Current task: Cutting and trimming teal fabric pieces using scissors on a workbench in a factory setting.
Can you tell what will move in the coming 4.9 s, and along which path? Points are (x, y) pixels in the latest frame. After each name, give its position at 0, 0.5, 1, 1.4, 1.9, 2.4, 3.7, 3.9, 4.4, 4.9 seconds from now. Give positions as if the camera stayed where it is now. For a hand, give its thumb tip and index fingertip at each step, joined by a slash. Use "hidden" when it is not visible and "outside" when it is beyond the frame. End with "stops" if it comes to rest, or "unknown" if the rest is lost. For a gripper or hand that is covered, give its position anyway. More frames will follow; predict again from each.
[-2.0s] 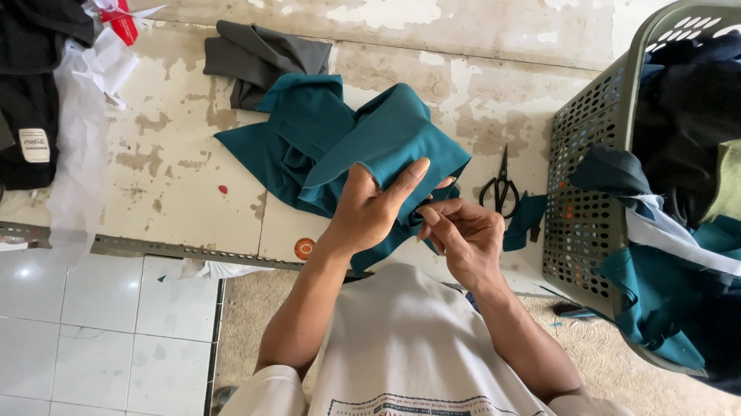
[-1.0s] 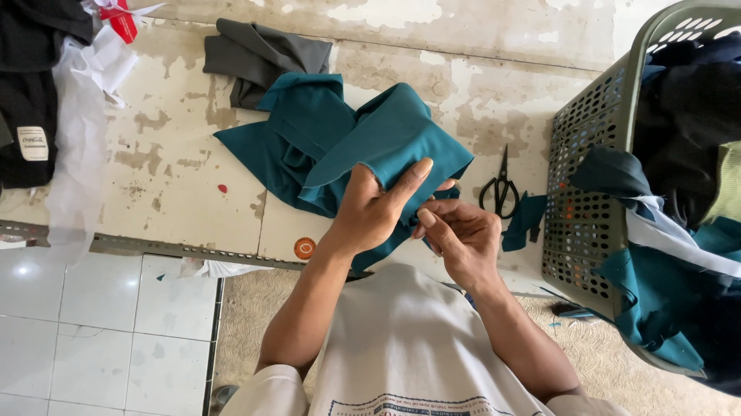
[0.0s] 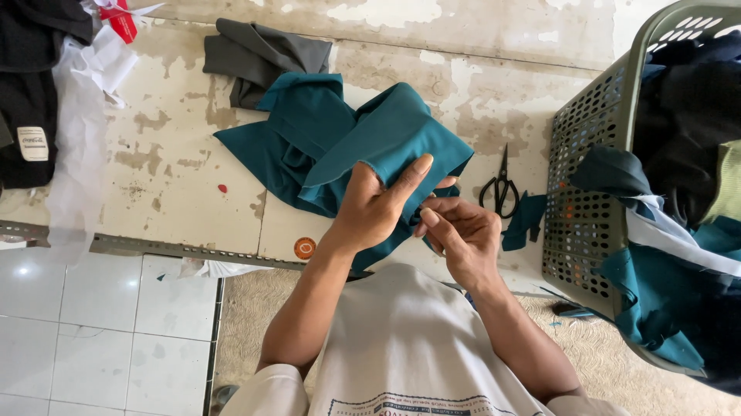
black scissors: (501, 184) (501, 184) (501, 184) (501, 184) (500, 174) (497, 145) (456, 215) stops
left hand: (444, 164)/(431, 204) (428, 181)/(417, 200) (433, 175)/(421, 182) (432, 179)/(420, 164) (442, 185)/(427, 171) (448, 178)/(431, 171) (459, 176)/(434, 154) (458, 174)/(434, 153) (450, 177)/(428, 159) (457, 174)/(436, 151)
right hand: (425, 210)/(420, 210) (435, 198)/(430, 204) (468, 188)/(460, 196) (494, 183)/(504, 181) (490, 199)/(506, 195) (470, 178)/(476, 188) (443, 234)/(428, 251) (444, 234)/(429, 252) (443, 229)/(431, 245) (440, 228)/(430, 246)

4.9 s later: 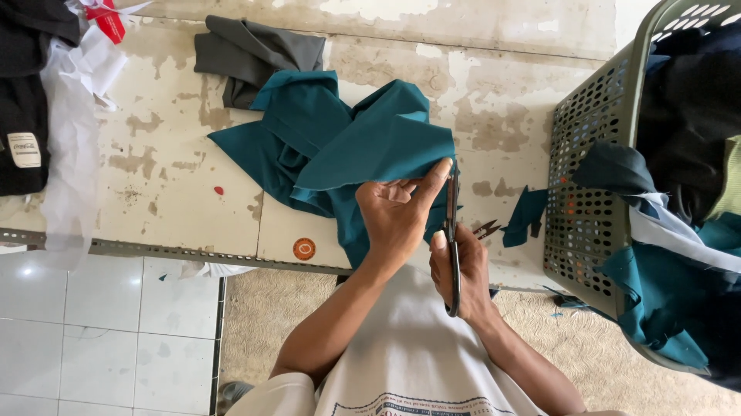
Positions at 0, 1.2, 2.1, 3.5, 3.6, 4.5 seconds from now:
left hand: (454, 178)/(432, 154) (452, 182)/(430, 153) (447, 183)/(426, 155) (450, 180)/(440, 165) stops
right hand: (437, 232)/(427, 249) (439, 233)/(429, 248) (439, 233)/(436, 254) (444, 230)/(439, 253) (442, 232)/(440, 254) (452, 231)/(439, 256)

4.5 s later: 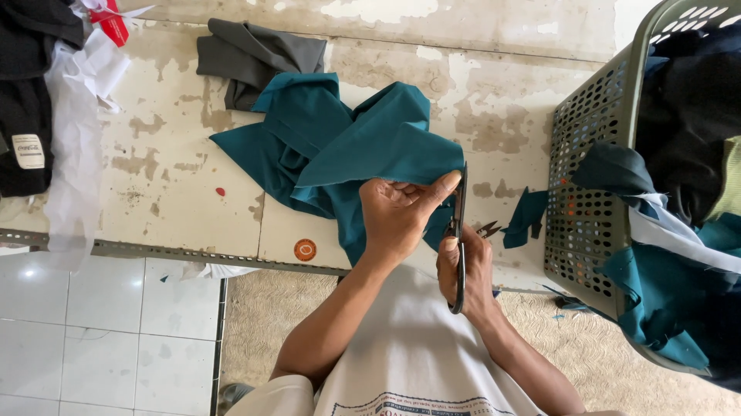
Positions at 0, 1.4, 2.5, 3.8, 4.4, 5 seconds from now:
right hand: (452, 231)/(440, 257) (455, 237)/(438, 249) (453, 238)/(437, 242) (454, 231)/(439, 246) (450, 228)/(441, 244) (451, 227)/(445, 251)

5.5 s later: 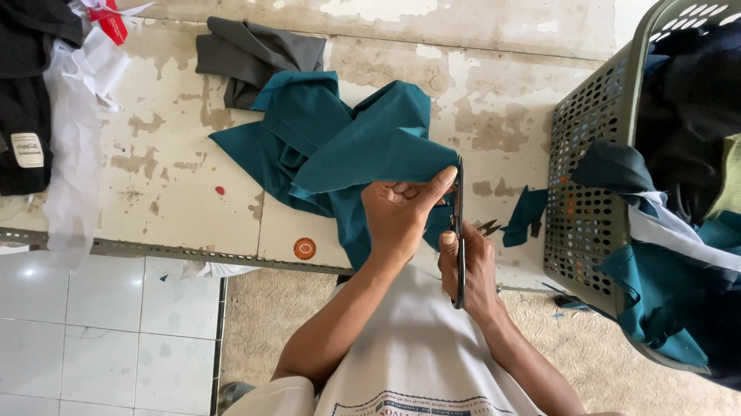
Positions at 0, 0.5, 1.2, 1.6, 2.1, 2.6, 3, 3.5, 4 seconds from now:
black scissors: (459, 228) (460, 230) (462, 224) (461, 224) (467, 223) (479, 185) (490, 181) (490, 174) (484, 184)
left hand: (456, 176)/(444, 173) (456, 181)/(444, 170) (456, 186)/(435, 166) (455, 191)/(435, 169) (459, 190)/(441, 174) (447, 193)/(429, 169) (410, 198)/(404, 195) (363, 193)/(367, 181) (363, 192)/(372, 174)
right hand: (450, 227)/(442, 253) (453, 228)/(440, 256) (450, 225)/(443, 246) (449, 224)/(447, 249) (463, 225)/(444, 250) (465, 177)/(477, 203) (487, 185)/(492, 196) (485, 180)/(487, 189) (396, 195)/(408, 177)

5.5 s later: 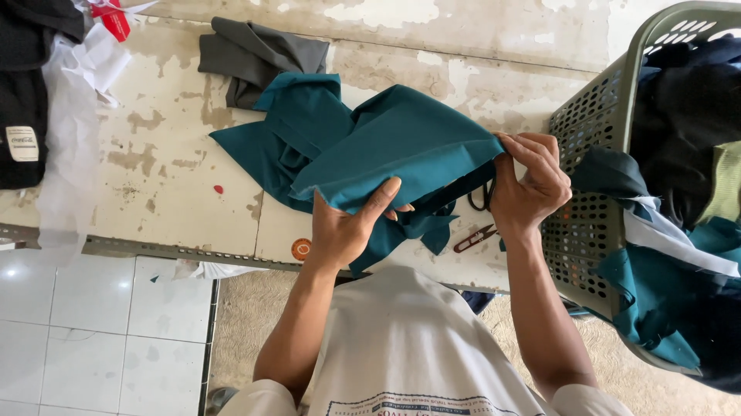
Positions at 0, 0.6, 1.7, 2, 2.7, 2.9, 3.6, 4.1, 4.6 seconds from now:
large teal fabric piece: (396, 150) (385, 153) (389, 162) stops
left hand: (403, 184)/(406, 190) (408, 175)/(402, 187) (418, 207)/(413, 201) (420, 209)/(410, 200) (422, 217)/(405, 225) (419, 216)/(402, 227) (401, 219)/(384, 237) (387, 225)/(361, 246) (383, 227)/(359, 242)
right hand: (501, 138)/(503, 134) (476, 217)/(487, 209) (471, 196)/(457, 218) (469, 211)/(445, 221) (445, 232)/(435, 236) (446, 232)/(436, 236) (454, 251)/(423, 244) (474, 220)/(451, 195) (450, 220)/(434, 213)

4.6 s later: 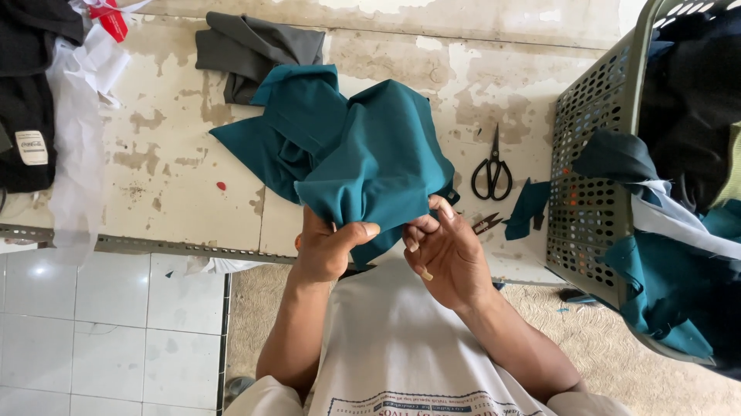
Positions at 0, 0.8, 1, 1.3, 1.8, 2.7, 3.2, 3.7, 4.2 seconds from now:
large teal fabric piece: (380, 157) (377, 158) (375, 158) (377, 158) (375, 158) (373, 157) (372, 149) (368, 147) (365, 142)
left hand: (375, 220)/(351, 237) (369, 221)/(345, 231) (369, 223)/(346, 231) (369, 224)/(346, 230) (367, 225)/(344, 227) (358, 224)/(334, 218) (341, 216)/(328, 194) (341, 209)/(333, 160) (289, 191)/(289, 151)
right hand: (445, 211)/(430, 204) (431, 220)/(451, 212) (429, 225)/(449, 214) (416, 232)/(440, 216) (421, 233)/(446, 226) (430, 206)/(430, 199) (425, 213)/(456, 182) (394, 186)/(410, 171) (448, 167)/(438, 165)

